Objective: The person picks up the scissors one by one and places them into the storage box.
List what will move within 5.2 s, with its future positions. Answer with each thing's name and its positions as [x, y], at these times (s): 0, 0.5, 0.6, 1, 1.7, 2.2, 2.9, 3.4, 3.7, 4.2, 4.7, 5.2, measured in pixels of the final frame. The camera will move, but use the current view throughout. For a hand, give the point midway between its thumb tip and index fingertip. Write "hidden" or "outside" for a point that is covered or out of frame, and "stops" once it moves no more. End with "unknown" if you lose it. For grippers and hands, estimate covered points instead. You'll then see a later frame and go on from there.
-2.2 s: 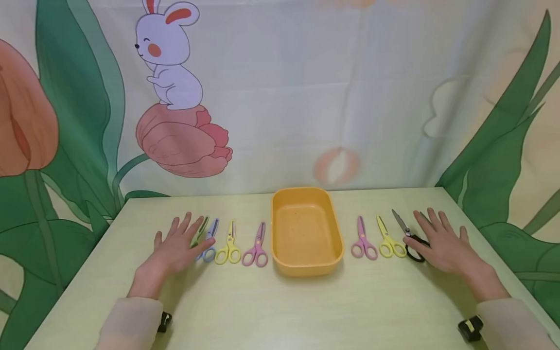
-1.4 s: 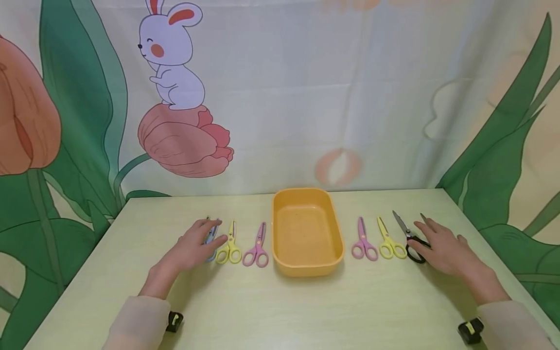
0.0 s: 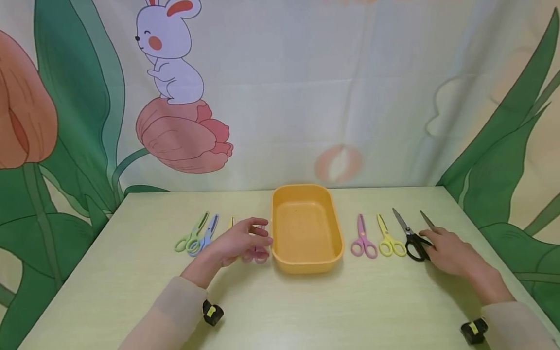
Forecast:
small black-handled scissors: [435, 230] [435, 230] [435, 230] [432, 232] [433, 234] [431, 224] [402, 214] [377, 209] [358, 209] [332, 209] [312, 214] [299, 223]
right hand: [402, 232] [412, 238] [412, 238] [412, 239] [410, 243] [404, 237] [374, 229] [349, 225] [335, 225] [313, 223] [294, 228] [283, 238]

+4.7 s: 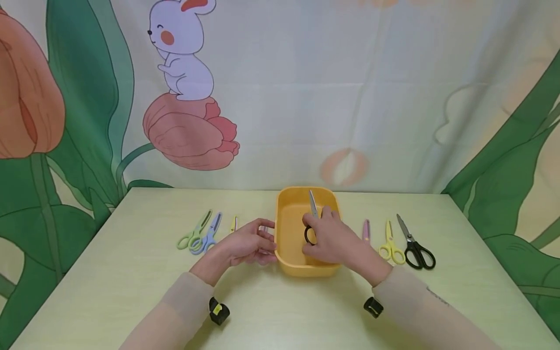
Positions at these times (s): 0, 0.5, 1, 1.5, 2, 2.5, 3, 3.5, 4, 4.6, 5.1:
small black-handled scissors: [317, 217] [303, 225] [300, 230] [294, 234] [293, 234] [295, 239] stops
right hand: [298, 230] [286, 240] [283, 242] [280, 243] [280, 241] [290, 227] [321, 213] [356, 215] [376, 224] [385, 241] [384, 244]

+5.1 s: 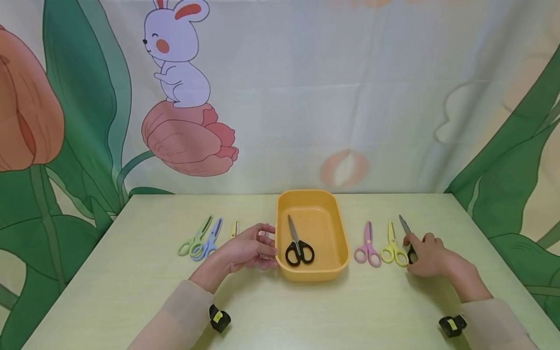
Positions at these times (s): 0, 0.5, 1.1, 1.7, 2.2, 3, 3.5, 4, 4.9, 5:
large black-handled scissors: [414, 242] [413, 242] [413, 240] [413, 231] [404, 221] [374, 210] [349, 207] [325, 213] [316, 225] [316, 228]
right hand: [387, 246] [388, 248] [386, 247] [383, 239] [375, 232] [350, 224] [329, 222] [309, 228] [300, 240] [300, 242]

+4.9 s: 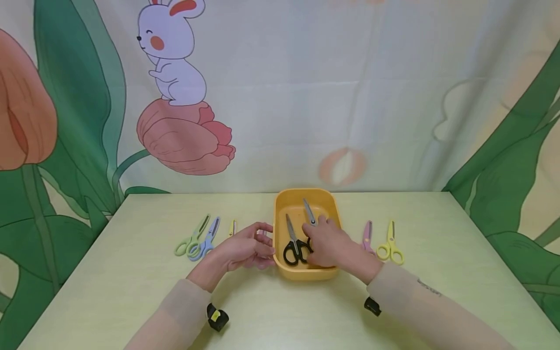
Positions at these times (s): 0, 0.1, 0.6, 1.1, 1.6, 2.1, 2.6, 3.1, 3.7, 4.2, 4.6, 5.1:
large black-handled scissors: [314, 225] [314, 227] [315, 233] stops
right hand: [298, 239] [298, 241] [301, 243] [299, 244] [297, 238] [304, 219] [325, 209] [350, 216] [361, 235] [365, 235] stops

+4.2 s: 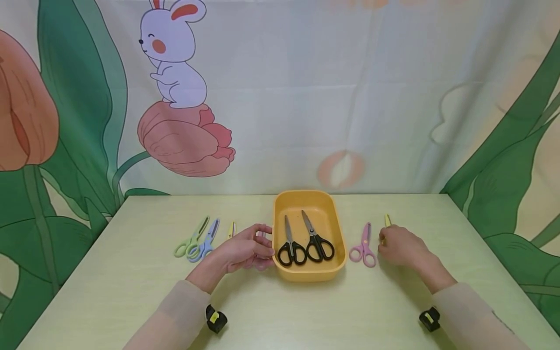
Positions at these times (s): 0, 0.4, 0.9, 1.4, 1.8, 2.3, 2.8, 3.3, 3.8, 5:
yellow scissors: [390, 236] [392, 236] [392, 235] [391, 235] [390, 231] [387, 221] [377, 212] [362, 212] [342, 212] [318, 220]
right hand: [364, 237] [364, 235] [364, 238] [364, 239] [364, 235] [361, 228] [353, 222] [340, 223] [324, 226] [299, 233]

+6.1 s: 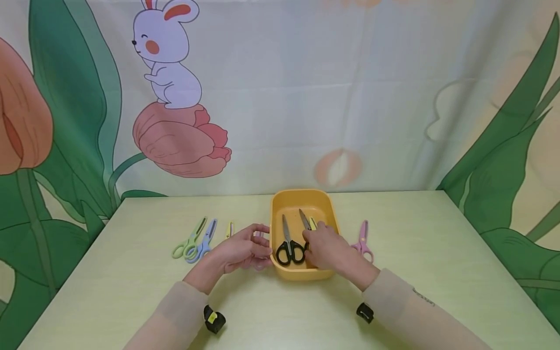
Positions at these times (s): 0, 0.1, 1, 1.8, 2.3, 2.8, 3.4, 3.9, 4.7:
right hand: [298, 240] [297, 239] [308, 218] [339, 222] [342, 233] [345, 229] [341, 229] [344, 239] [343, 238]

